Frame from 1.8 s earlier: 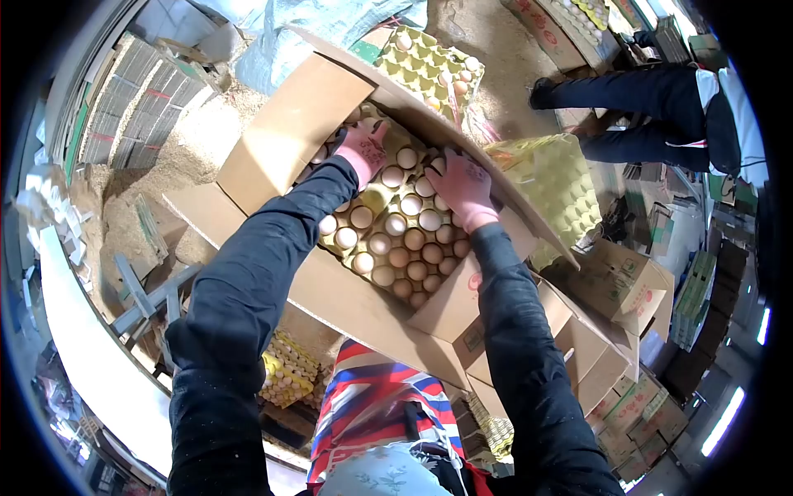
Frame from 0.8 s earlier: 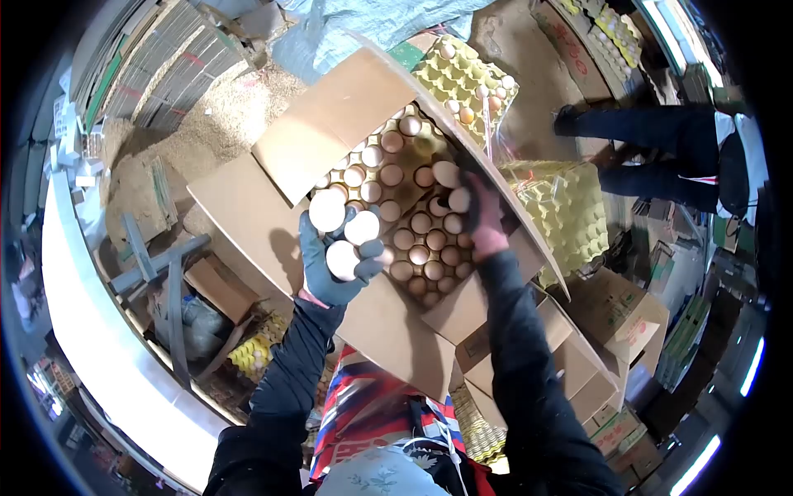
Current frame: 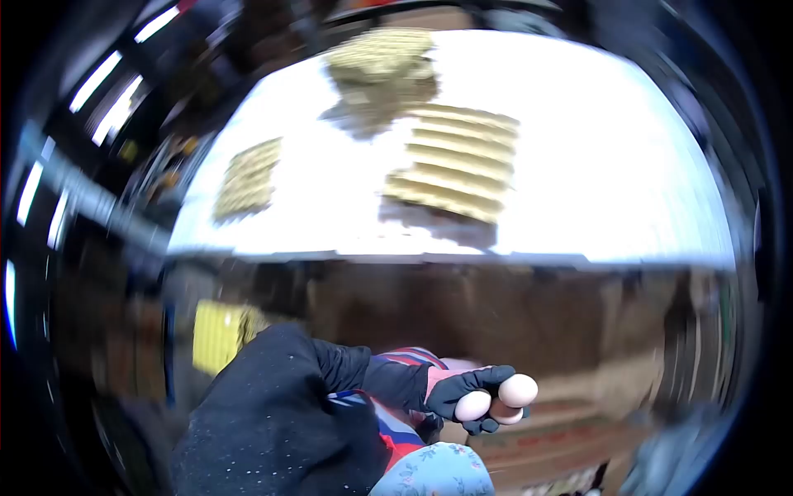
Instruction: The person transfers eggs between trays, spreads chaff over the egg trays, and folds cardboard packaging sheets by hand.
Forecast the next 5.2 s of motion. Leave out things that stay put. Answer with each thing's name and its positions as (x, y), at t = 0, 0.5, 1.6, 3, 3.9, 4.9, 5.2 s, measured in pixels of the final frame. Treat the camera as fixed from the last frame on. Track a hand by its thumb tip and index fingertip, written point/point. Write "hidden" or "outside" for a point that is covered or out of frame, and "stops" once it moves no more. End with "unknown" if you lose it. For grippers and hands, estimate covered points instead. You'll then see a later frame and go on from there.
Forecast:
handful of three eggs: (501, 401) (178, 245) (161, 222) hidden hidden hidden hidden
handful of brown eggs: (399, 398) (238, 202) hidden hidden hidden hidden hidden
olive pulp egg tray with cracked egg: (248, 180) (248, 180) (248, 180) (248, 180) (304, 203) (205, 213) (251, 227)
olive pulp egg tray with white egg: (452, 161) (452, 161) (452, 161) (452, 161) (425, 149) (337, 201) (232, 142)
single brown egg: hidden (248, 159) (248, 159) (248, 159) (305, 173) (192, 189) (235, 191)
left hand: (509, 369)/(521, 404) (172, 247)/(175, 240) (161, 222)/(158, 221) (212, 216)/(217, 213) (242, 197)/(246, 191) (169, 221)/(169, 218) (195, 237)/(197, 232)
right hand: (592, 476)/(603, 466) (230, 207)/(243, 194) (165, 207)/(162, 202) (170, 223)/(170, 222) (387, 131)/(409, 127) (371, 170)/(383, 160) (209, 177)/(201, 158)

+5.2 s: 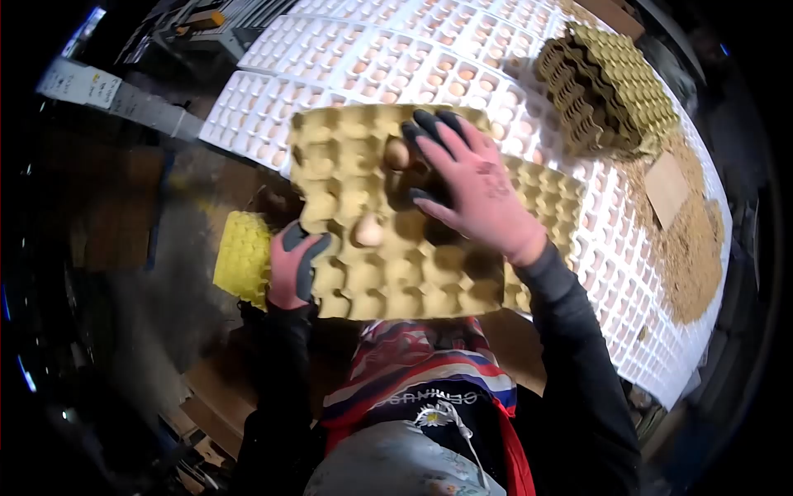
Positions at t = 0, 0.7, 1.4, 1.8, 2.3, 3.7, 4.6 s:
olive pulp egg tray with cracked egg: (396, 213) (523, 222) (496, 233) (219, 253) (244, 268) (249, 261) (196, 281)
single brown egg: (396, 154) (594, 297) hidden hidden hidden (564, 236) hidden
single pale egg: hidden (275, 246) (275, 246) hidden hidden hidden (252, 306)
left hand: (326, 243)/(325, 227) (472, 223)/(467, 216) (463, 235)/(438, 209) (231, 325)/(216, 318) (238, 306)/(238, 302) (255, 296)/(247, 316) (201, 320)/(193, 314)
right hand: (427, 193)/(420, 136) (606, 277)/(596, 269) (576, 276)/(575, 256) (400, 239)/(399, 208) (390, 283)/(392, 268) (567, 221)/(567, 201) (253, 308)/(245, 306)

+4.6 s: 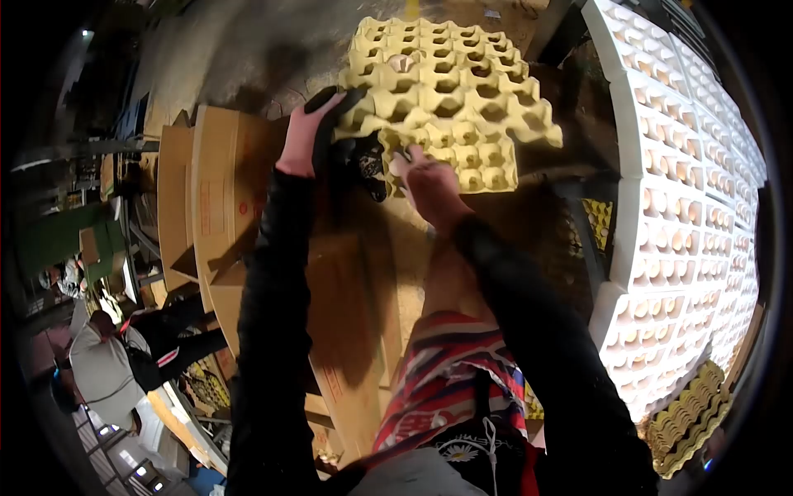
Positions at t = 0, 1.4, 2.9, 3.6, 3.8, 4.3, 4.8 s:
olive pulp egg tray with cracked egg: (444, 81) hidden (435, 126) (439, 109) stops
short stack of olive egg trays: (688, 415) (688, 415) (688, 415) (688, 415) (691, 423) (702, 388) (691, 328)
left hand: (346, 113)/(341, 88) (435, 220)/(422, 206) (372, 172)/(367, 158) (722, 318)/(721, 299) (736, 368)/(732, 358) unknown
right hand: (408, 177)/(401, 159) (527, 388)/(525, 388) (530, 251)/(525, 244) (641, 490)/(644, 484) (667, 468)/(667, 475) (671, 475)/(674, 470) (690, 452)/(694, 435)

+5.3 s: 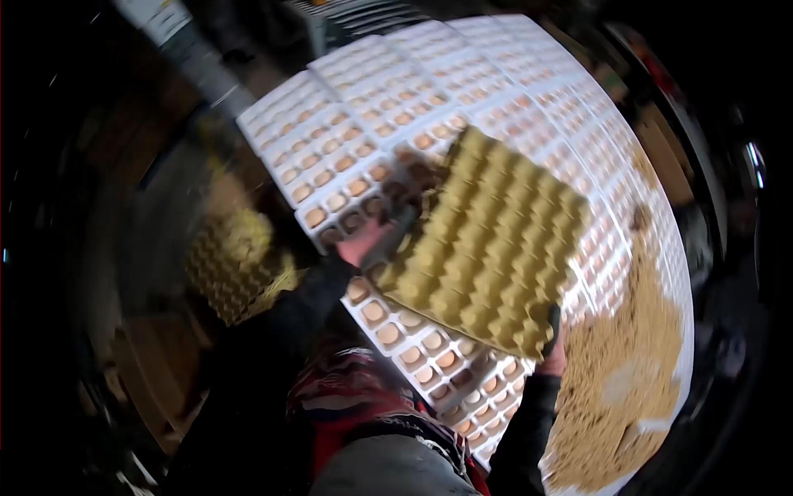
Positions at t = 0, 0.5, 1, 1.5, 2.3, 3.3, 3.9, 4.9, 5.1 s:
short stack of olive egg trays: (489, 242) (285, 222) (255, 242) (245, 255) (199, 283) (191, 295) (188, 298) (189, 292) (189, 291)
tall stack of yellow and olive egg trays: (263, 285) (263, 285) (263, 285) (263, 285) (243, 253) (258, 292) stops
left hand: (402, 239)/(406, 218) (181, 341)/(184, 307) (209, 300)/(210, 296) (197, 275)/(188, 282) (179, 304)/(180, 306) (166, 338)/(172, 339) stops
right hand: (559, 311)/(552, 295) (382, 242)/(378, 246) (269, 264)/(260, 254) (235, 225)/(245, 206) (193, 265)/(213, 250) (297, 257)/(298, 257) (299, 261)/(301, 261) (291, 258)/(291, 254) (285, 257)/(287, 251)

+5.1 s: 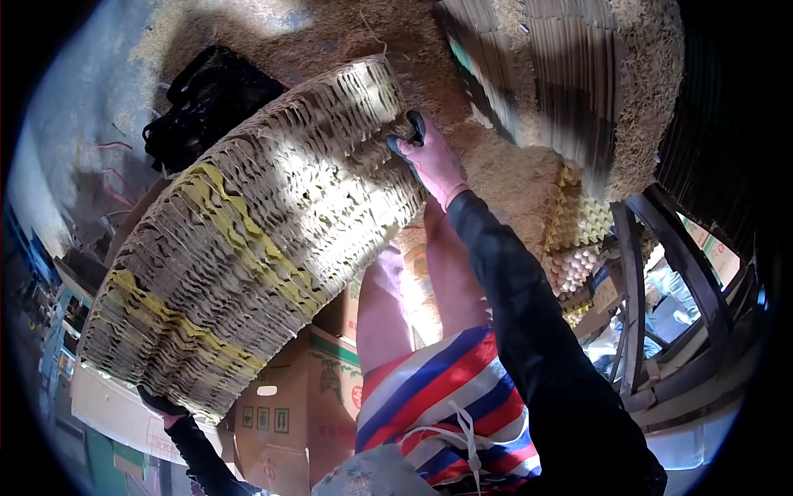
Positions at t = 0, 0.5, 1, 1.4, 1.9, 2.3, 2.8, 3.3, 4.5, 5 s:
tall stack of yellow and olive egg trays: (291, 211) (288, 211) (286, 210) (285, 210) (283, 211) (280, 212) (276, 218) (275, 221) (272, 229) (270, 230)
right hand: (398, 139)/(401, 119) (392, 144)/(406, 117) (381, 160)/(413, 120) (380, 156)/(410, 122) (369, 166)/(397, 130) (360, 173)/(390, 135) (335, 164)/(374, 120) (325, 171)/(357, 128) (292, 190)/(332, 140) (280, 199)/(316, 149)

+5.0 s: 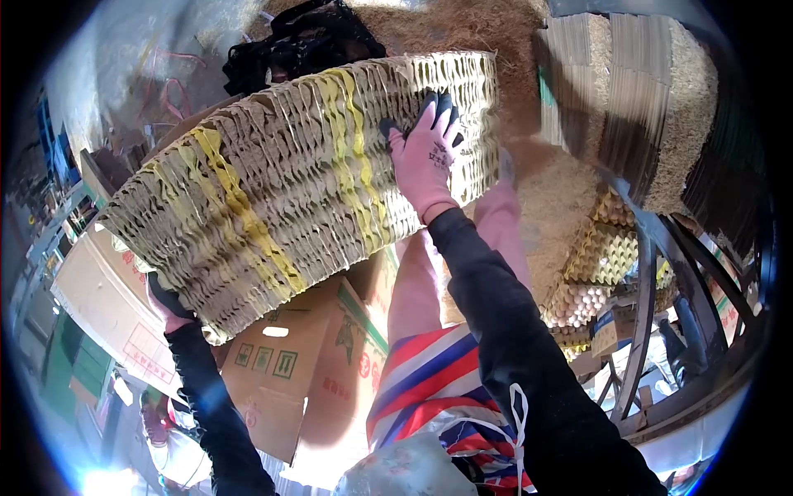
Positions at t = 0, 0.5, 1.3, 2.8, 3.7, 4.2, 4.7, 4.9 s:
tall stack of yellow and olive egg trays: (364, 159) (365, 159) (359, 163) (333, 176) (320, 177) (312, 181) (305, 184) (299, 184)
left hand: (150, 269)/(163, 250) (153, 268)/(162, 252) (152, 267)/(161, 251) (151, 263)/(154, 244) stops
right hand: (393, 130)/(438, 102) (383, 136)/(425, 108) (353, 142)/(399, 110) (311, 157)/(347, 112) (284, 170)/(318, 127) (273, 180)/(304, 137) (258, 187)/(294, 141) (242, 196)/(280, 148)

